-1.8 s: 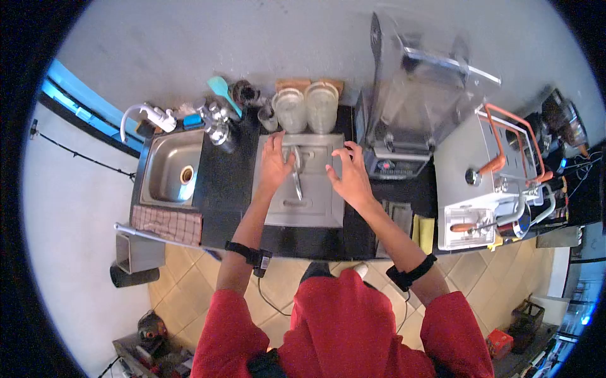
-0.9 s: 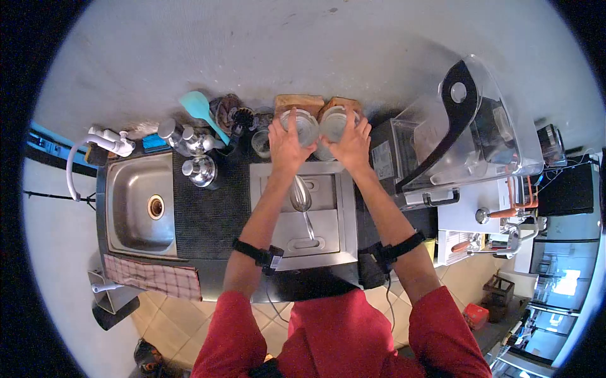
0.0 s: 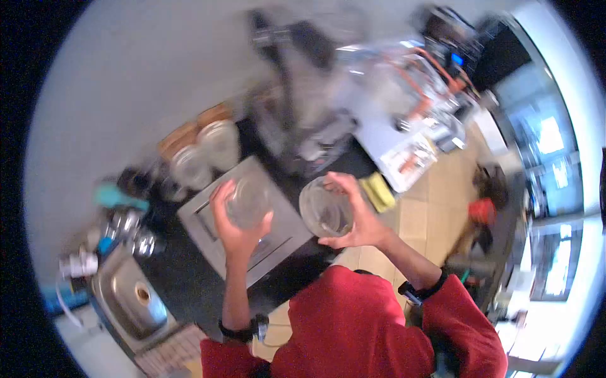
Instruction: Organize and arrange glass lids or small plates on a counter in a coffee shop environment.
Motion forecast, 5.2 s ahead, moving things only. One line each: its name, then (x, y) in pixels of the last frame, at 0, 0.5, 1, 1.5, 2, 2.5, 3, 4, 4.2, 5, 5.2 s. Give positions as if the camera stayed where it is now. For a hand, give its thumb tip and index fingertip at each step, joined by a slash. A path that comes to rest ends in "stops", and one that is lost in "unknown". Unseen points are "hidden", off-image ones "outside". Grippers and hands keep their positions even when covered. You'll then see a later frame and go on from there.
clear glass ashtray: (246, 203) (437, 255) (476, 310) (482, 306) (504, 265) (516, 243) (526, 229) (522, 237) (522, 242) (519, 258) (518, 260)
clear glass ashtray: (327, 206) (470, 282) (470, 346) (469, 342) (501, 297) (513, 270) (525, 250) (519, 256) (518, 260) (516, 268) (515, 269)
left hand: (267, 213)/(230, 181) (429, 273)/(431, 229) (469, 320)/(481, 295) (474, 313)/(487, 298) (499, 271)/(507, 259) (512, 248)/(517, 238) (523, 233)/(528, 226) (520, 238)/(524, 238) (520, 243)/(523, 243) (516, 258)/(520, 260) (516, 260)/(520, 262)
right hand: (321, 243)/(331, 173) (448, 289)/(480, 265) (459, 343)/(474, 342) (461, 339)/(470, 342) (494, 295)/(502, 297) (508, 268)/(514, 271) (522, 248)/(526, 251) (516, 252)/(520, 261) (516, 256)/(520, 265) (514, 264)/(518, 273) (514, 265)/(518, 274)

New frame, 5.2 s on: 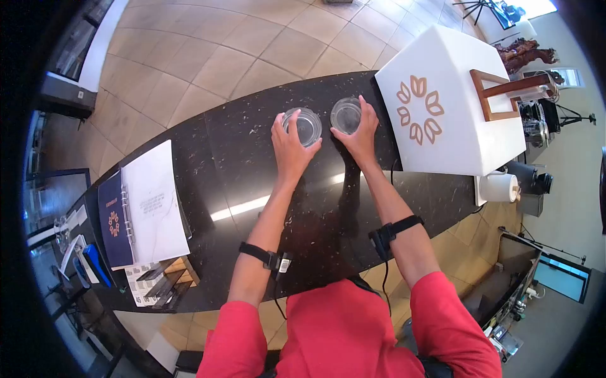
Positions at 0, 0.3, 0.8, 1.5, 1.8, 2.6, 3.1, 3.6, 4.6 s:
left hand: (318, 140)/(298, 110) (321, 132)/(300, 103) (326, 131)/(295, 101) (321, 173)/(295, 159) (418, 245)/(416, 231) (435, 249)/(432, 248) (479, 239)/(477, 239) (504, 245)/(502, 242) (521, 298)/(520, 300)
right hand: (333, 131)/(362, 96) (332, 125)/(364, 91) (345, 138)/(383, 104) (427, 280)/(420, 281) (403, 309)/(399, 309) (400, 319)/(397, 319) (449, 309)/(447, 308) (465, 300)/(464, 298) (513, 315)/(513, 317)

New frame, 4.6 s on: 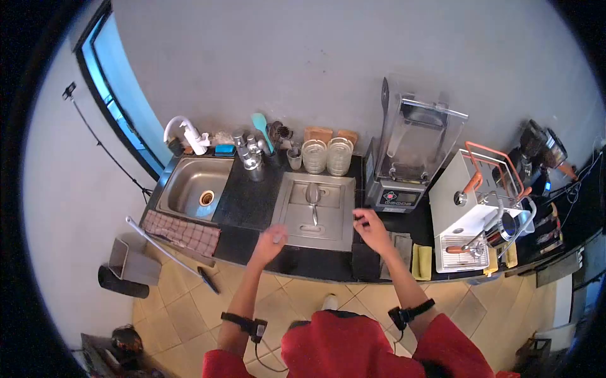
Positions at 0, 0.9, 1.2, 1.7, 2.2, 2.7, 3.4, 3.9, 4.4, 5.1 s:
clear glass ashtray: (313, 150) (316, 150) (316, 148) (300, 167) (337, 211) (459, 353) (524, 347) (538, 364) hidden hidden
clear glass ashtray: (340, 148) (339, 149) (339, 150) (339, 146) (385, 250) outside outside hidden hidden hidden
left hand: (284, 238)/(284, 229) (323, 163)/(314, 138) (321, 160)/(314, 136) (305, 181)/(298, 156) (335, 224)/(340, 194) (450, 367)/(474, 340) (519, 356)/(531, 339) (534, 369)/(544, 359) unknown
right hand: (353, 227)/(353, 215) (328, 158)/(349, 136) (330, 156)/(350, 135) (327, 154)/(352, 133) (366, 256)/(406, 239) outside outside unknown

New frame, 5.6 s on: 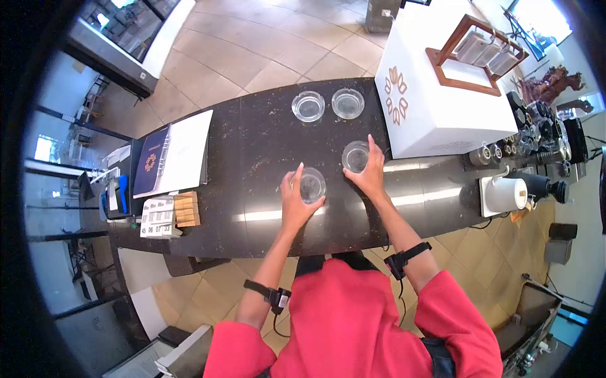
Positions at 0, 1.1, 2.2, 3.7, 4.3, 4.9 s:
clear glass ashtray: (309, 185) (311, 141) stops
clear glass ashtray: (358, 158) (352, 139) stops
left hand: (322, 201)/(301, 167) (323, 154)/(302, 121) (326, 153)/(299, 124) (326, 152)/(300, 124) (326, 152)/(299, 124) (313, 153)/(293, 136)
right hand: (346, 171)/(370, 137) (340, 150)/(363, 119) (340, 146)/(368, 119) (343, 152)/(368, 122) (353, 174)/(376, 144) (405, 310)/(412, 303)

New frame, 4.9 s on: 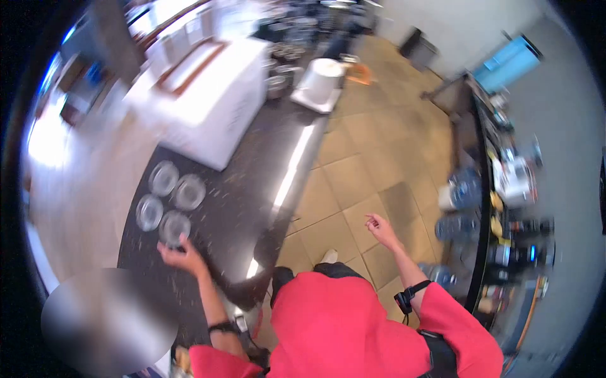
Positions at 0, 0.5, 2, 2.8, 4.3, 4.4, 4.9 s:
left hand: (182, 235)/(162, 242) (380, 181)/(378, 162) (421, 112)/(418, 113) (464, 97)/(462, 98) (503, 141)/(509, 142) stops
right hand: (367, 224)/(365, 215) (400, 284)/(398, 284) (448, 182)/(445, 184) (498, 119)/(498, 122) (505, 143)/(513, 150) (505, 143)/(513, 150) (509, 138)/(518, 145)

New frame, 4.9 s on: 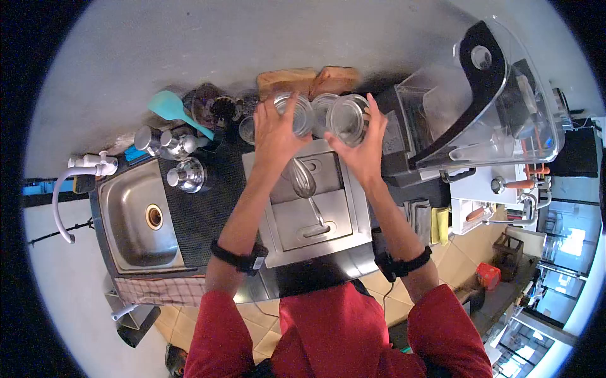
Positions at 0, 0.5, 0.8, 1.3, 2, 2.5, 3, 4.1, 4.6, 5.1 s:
clear glass ashtray: (292, 114) (355, 231) (440, 281) (480, 309) (510, 298) (515, 306) (510, 317) (499, 327) stops
clear glass ashtray: (348, 120) (413, 250) (452, 298) (465, 334) (491, 329) (496, 330) (498, 332) (492, 333) stops
left hand: (305, 135)/(295, 92) (360, 249)/(365, 202) (432, 297)/(456, 268) (473, 317)/(491, 303) (505, 303)/(513, 298) (512, 309)/(517, 307) (508, 318)/(512, 319) (498, 326)/(500, 331) stops
right hand: (328, 138)/(373, 97) (398, 272)/(439, 226) (439, 311)/(471, 287) (462, 337)/(473, 332) (492, 326)/(493, 332) (498, 327)/(497, 335) (500, 328)/(498, 338) (494, 328)/(492, 339) stops

